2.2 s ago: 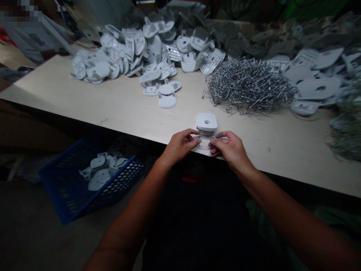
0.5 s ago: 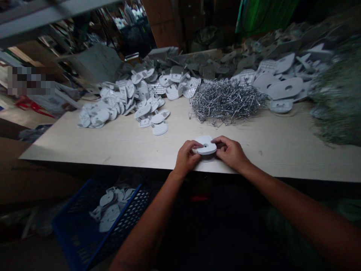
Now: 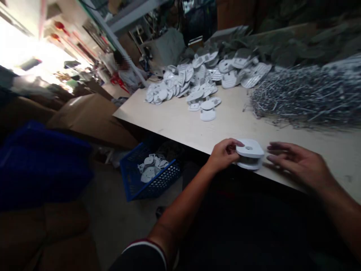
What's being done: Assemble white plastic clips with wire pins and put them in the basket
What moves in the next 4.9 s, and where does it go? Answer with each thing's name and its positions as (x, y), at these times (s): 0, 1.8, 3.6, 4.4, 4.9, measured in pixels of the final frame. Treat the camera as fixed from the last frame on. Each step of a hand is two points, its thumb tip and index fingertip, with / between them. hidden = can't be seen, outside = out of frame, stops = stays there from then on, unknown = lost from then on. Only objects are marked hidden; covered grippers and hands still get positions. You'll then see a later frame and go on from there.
white ribbed clip half: hidden hidden (170, 106) (202, 122) (202, 118)
bunch of white ribbed clip halves: (160, 92) (160, 92) (171, 94) (193, 100) (196, 100)
left hand: (236, 157)/(242, 147) (186, 99)/(181, 93) (161, 97)/(161, 95) (189, 99)/(183, 94) (188, 115)/(182, 110)

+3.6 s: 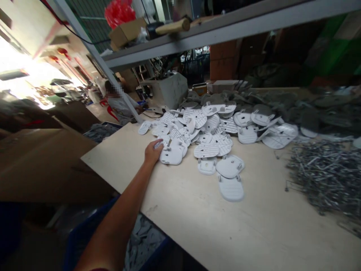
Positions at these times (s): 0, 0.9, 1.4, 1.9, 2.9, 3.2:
white ribbed clip half: (171, 155) (225, 198) (236, 199) stops
bunch of white ribbed clip halves: (174, 142) (210, 162) (216, 163) stops
left hand: (161, 145)/(161, 141) (206, 163)/(196, 151) (209, 194)/(195, 178) (217, 198)/(203, 180) (222, 201)/(210, 188) (222, 204)/(214, 193)

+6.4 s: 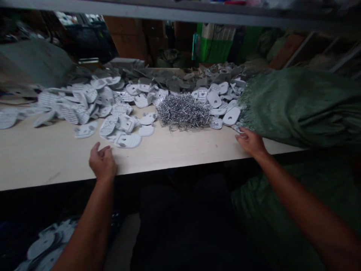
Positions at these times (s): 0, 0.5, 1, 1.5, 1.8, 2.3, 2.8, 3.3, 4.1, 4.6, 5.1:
white ribbed clip half: (129, 141) (129, 141) (129, 141) (129, 141) (129, 141) (128, 143) (128, 157) (141, 153) (153, 152) (156, 151) (157, 146)
left hand: (109, 150)/(99, 144) (107, 150)/(102, 144) (107, 151)/(102, 145) (108, 152)/(103, 145) (110, 151)/(109, 145) (121, 144)/(116, 144) (119, 153)/(122, 148) (131, 149)/(130, 138) (60, 160)/(67, 161) (71, 159)/(74, 163) (63, 156)/(67, 162)
right hand: (236, 137)/(238, 129) (192, 131)/(198, 119) (181, 129)/(183, 124) (180, 123)/(184, 123) (175, 128)/(181, 126) (175, 137)/(178, 128) (179, 135)/(183, 123) (143, 145)/(147, 151) (152, 141)/(156, 147) (154, 144)/(157, 145) (158, 141)/(158, 143)

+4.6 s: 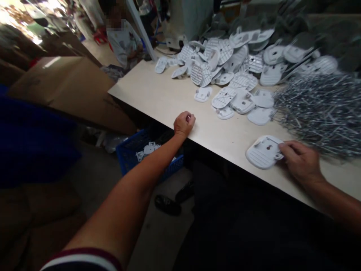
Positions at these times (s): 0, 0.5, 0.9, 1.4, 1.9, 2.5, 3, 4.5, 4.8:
white ribbed clip half: (265, 151) (269, 147) (321, 173) (286, 210) (274, 185) (269, 144) (263, 143) (270, 147) (267, 146)
left hand: (192, 116)/(192, 120) (190, 112)/(189, 117) (191, 119)/(194, 124) (280, 190)/(312, 217) (272, 176)/(288, 171) (269, 135)/(278, 132) (263, 134)/(270, 129) (271, 142)/(280, 131) (267, 140)/(277, 131)
right hand: (279, 146)/(278, 149) (283, 144)/(284, 147) (348, 171)/(343, 173) (327, 213)/(306, 205) outside outside outside outside outside

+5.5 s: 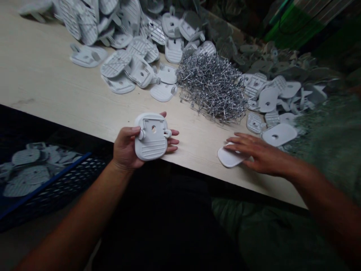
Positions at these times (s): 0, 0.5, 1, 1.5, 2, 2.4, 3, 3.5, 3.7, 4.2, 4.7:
white ribbed clip half: (151, 136) (137, 146) (142, 147) (146, 146) (146, 149) (144, 150) (150, 144) (147, 135) (151, 136) (159, 137) (187, 152)
white clip half with smooth back and hole: (234, 154) (218, 147) (203, 140) (183, 149) (172, 149) (171, 151) (176, 147) (170, 139) (175, 139) (179, 142) (202, 152)
left hand: (142, 128)/(164, 113) (124, 143)/(150, 119) (124, 131)/(153, 120) (143, 136)/(153, 119) (143, 140)/(156, 124) (135, 133)/(155, 126) (143, 130)/(162, 123) (147, 122)/(156, 118) (151, 123)/(161, 117) (168, 126)/(170, 118) (200, 143)/(195, 126)

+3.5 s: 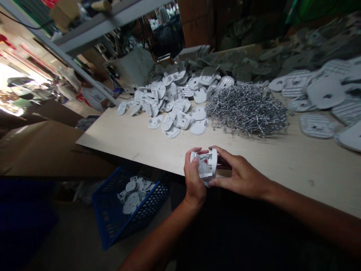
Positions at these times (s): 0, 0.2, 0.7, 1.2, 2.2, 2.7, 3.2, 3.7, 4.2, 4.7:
white ribbed clip half: (196, 165) (199, 165) (204, 165) (226, 175) (216, 194) (196, 181) (182, 174) (182, 174) (184, 173) (183, 177)
white clip half with smooth back and hole: (213, 164) (217, 163) (223, 166) (250, 176) (239, 192) (225, 182) (208, 171) (204, 171) (202, 170) (199, 174)
left hand: (194, 157)/(199, 150) (197, 157)/(202, 149) (209, 157)/(209, 149) (235, 168)/(228, 153) (224, 189)/(220, 172) (195, 174)/(200, 160) (176, 163)/(185, 152) (178, 166)/(187, 153) (181, 165)/(188, 153) (181, 169)/(188, 156)
right hand: (210, 183)/(206, 153) (213, 183)/(209, 152) (218, 184)/(220, 149) (241, 200)/(241, 157) (227, 217)/(232, 171) (213, 202)/(220, 161) (201, 191)/(205, 154) (198, 193)/(200, 154) (196, 191)/(196, 155) (195, 194)/(193, 158)

